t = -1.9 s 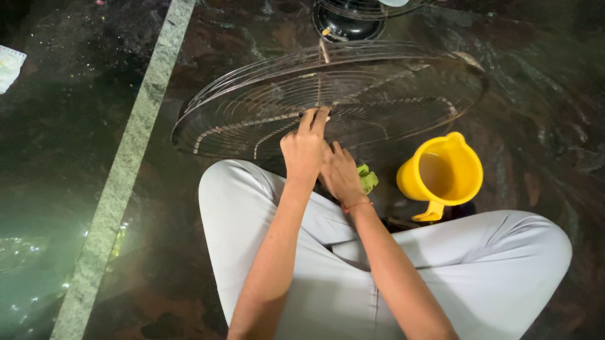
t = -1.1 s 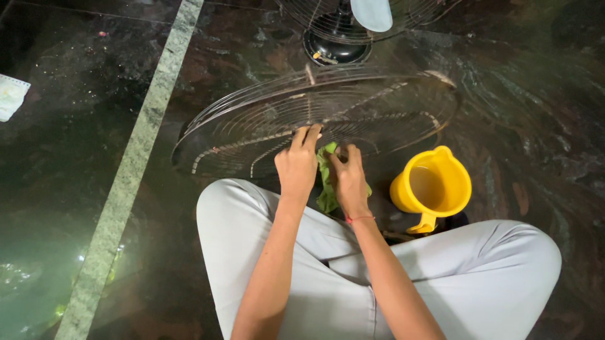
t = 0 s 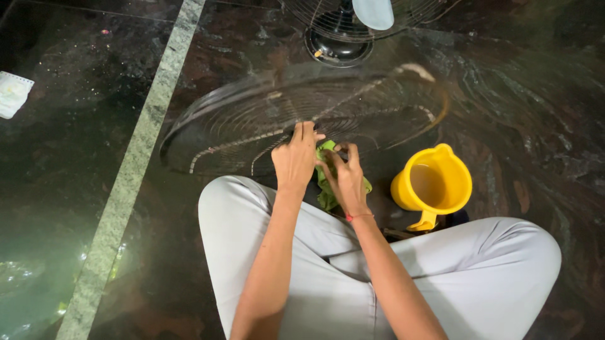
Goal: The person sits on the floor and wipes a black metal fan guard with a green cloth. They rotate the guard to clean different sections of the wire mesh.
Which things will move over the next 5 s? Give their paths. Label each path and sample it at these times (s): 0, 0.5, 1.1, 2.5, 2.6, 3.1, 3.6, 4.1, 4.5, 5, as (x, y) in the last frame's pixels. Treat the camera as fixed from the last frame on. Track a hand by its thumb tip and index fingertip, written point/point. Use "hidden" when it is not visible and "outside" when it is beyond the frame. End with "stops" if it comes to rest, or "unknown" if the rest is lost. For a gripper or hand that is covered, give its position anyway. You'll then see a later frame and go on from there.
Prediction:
black wire fan guard: (307, 123) (320, 198) (238, 79) (345, 163) (348, 163) (339, 159) (324, 142) (320, 139) (307, 140) (303, 142)
green cloth: (327, 177) (338, 168) (354, 167) (393, 173) (389, 178) (385, 182) (343, 168) (338, 168) (337, 184) (332, 186)
left hand: (322, 133)/(309, 129) (321, 128)/(317, 133) (327, 82)/(315, 105) (385, 193)/(364, 163) (362, 207)/(349, 183) (328, 170)/(310, 153) (290, 161)/(297, 132) (294, 155)/(301, 132) (290, 161)/(294, 135) (286, 161)/(292, 136)
right hand: (323, 163)/(326, 152) (343, 146)/(364, 126) (361, 143)/(377, 123) (399, 144)/(434, 118) (399, 142)/(435, 113) (388, 149)/(424, 121) (329, 163)/(351, 148) (322, 166)/(350, 149) (337, 159)/(353, 139) (334, 165)/(352, 143)

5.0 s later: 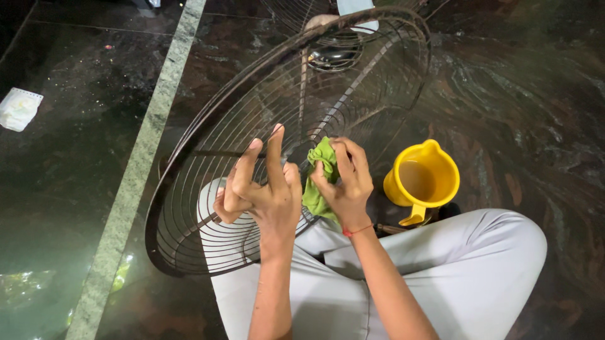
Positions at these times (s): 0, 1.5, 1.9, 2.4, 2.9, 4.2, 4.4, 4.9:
black wire fan guard: (288, 140) (273, 144) (263, 142) (265, 141) (262, 144) (275, 148) (286, 149) (278, 150)
green cloth: (319, 181) (319, 187) (335, 207) (304, 206) (315, 189) (299, 184) (305, 175) (307, 194)
left hand: (274, 158)/(278, 134) (258, 161)/(263, 131) (257, 164)/(253, 136) (256, 160)/(253, 132) (255, 164)/(249, 135) (267, 162)/(261, 141) (285, 157)/(272, 144) (271, 162)/(266, 144)
right hand: (321, 161)/(335, 140) (320, 165)/(334, 154) (277, 215)/(286, 193) (292, 195)/(300, 175) (322, 164)/(331, 152) (296, 170)/(299, 148) (301, 170)/(307, 155) (295, 176)/(293, 161)

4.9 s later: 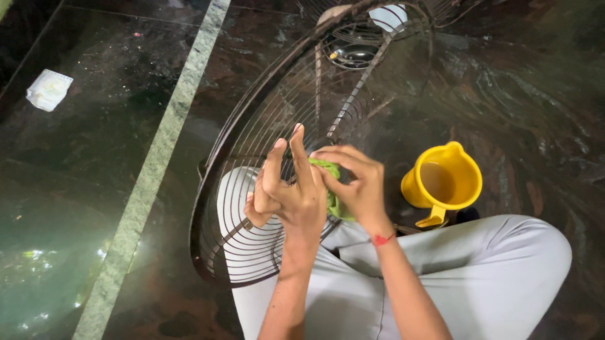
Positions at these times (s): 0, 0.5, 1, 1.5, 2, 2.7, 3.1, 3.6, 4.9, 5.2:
black wire fan guard: (307, 141) (321, 142) (309, 144) (303, 146) (298, 145) (292, 147) (291, 146) (288, 149) (279, 149) (280, 149)
green cloth: (331, 187) (342, 180) (328, 176) (325, 182) (323, 176) (320, 161) (314, 165) (325, 182) (332, 183) (327, 186)
left hand: (298, 153)/(296, 133) (309, 154)/(310, 137) (301, 154)/(301, 137) (296, 154)/(293, 137) (297, 153)/(288, 137) (295, 152)/(284, 135) (292, 154)/(281, 137) (288, 159)/(280, 139) (285, 161)/(269, 138) (286, 163)/(272, 139)
right hand: (320, 169)/(319, 153) (341, 157)/(346, 145) (336, 159)/(332, 146) (317, 174)/(315, 153) (326, 188)/(305, 163) (321, 181)/(309, 152) (317, 185)/(307, 159) (316, 178)/(307, 158) (331, 179)/(324, 161) (314, 188)/(310, 166)

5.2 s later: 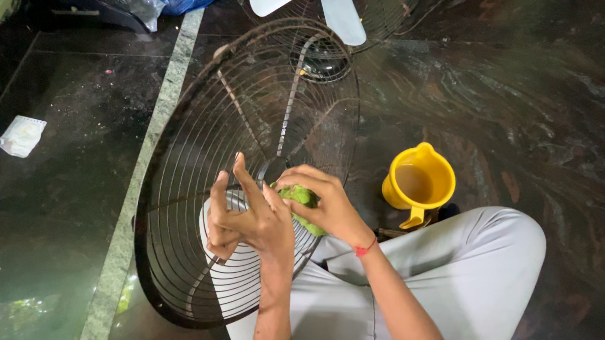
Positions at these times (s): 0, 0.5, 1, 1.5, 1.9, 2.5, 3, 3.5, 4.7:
black wire fan guard: (251, 172) (254, 174) (262, 171) (271, 171) (277, 170) (281, 171) (289, 172) (283, 170) (290, 171)
green cloth: (302, 203) (298, 199) (296, 174) (314, 195) (315, 182) (322, 189) (330, 190) (333, 195) (318, 196)
left hand: (259, 185)/(240, 164) (260, 184)/(244, 165) (260, 181)/(251, 163) (267, 182)/(259, 163) (271, 183)/(265, 168) (274, 180)/(270, 160) (279, 177)/(275, 165) (272, 181)/(271, 165) (286, 192)/(276, 166)
right hand: (289, 206)/(282, 185) (284, 202)/(280, 180) (295, 191)/(290, 171) (301, 186)/(300, 168) (305, 181)/(309, 159) (308, 177)/(311, 156) (315, 173)/(321, 153) (319, 175)/(321, 157) (302, 188)/(300, 176)

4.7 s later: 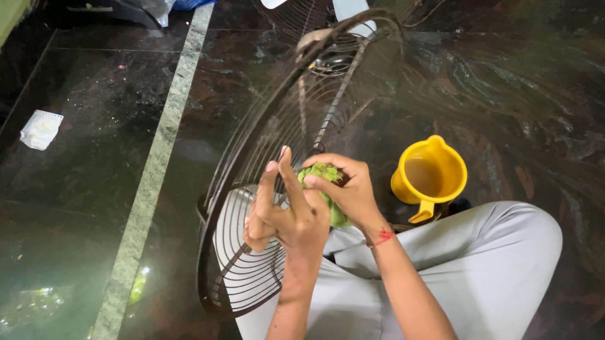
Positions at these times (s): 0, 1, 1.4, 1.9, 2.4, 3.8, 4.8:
green cloth: (325, 188) (331, 196) (336, 198) (330, 192) (326, 188) (321, 184) (320, 193)
left hand: (294, 183)/(284, 156) (297, 176)/(289, 161) (294, 181)/(287, 162) (297, 176)/(292, 156) (295, 177)/(286, 154) (295, 171)/(284, 152) (291, 178)/(276, 153)
right hand: (310, 180)/(307, 168) (310, 179)/(307, 170) (313, 183)/(310, 167) (316, 174)/(312, 166) (313, 180)/(310, 162) (309, 169)/(311, 154) (310, 187)/(303, 161)

